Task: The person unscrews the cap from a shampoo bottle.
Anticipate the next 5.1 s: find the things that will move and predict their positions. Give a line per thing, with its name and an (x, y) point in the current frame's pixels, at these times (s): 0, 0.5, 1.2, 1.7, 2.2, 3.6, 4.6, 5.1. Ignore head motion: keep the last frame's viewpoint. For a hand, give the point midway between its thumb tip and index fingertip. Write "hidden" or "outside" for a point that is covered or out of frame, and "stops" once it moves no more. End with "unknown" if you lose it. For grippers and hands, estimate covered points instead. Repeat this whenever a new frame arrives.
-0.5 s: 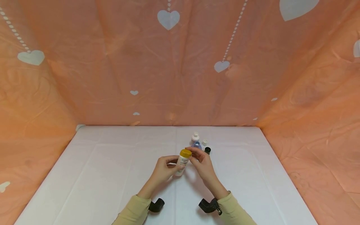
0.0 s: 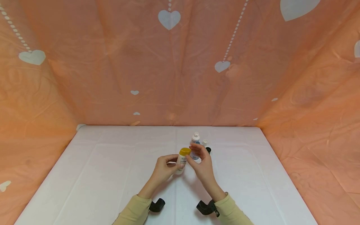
yellow bottle cap: (185, 151) (183, 151) (186, 153) (186, 154) (185, 151) (186, 151) (205, 151) (211, 155)
left hand: (181, 161) (179, 160) (181, 163) (182, 163) (180, 160) (182, 162) (183, 163) (188, 163)
right hand: (186, 150) (184, 153) (182, 153) (184, 152) (185, 153) (183, 151) (200, 152) (208, 157)

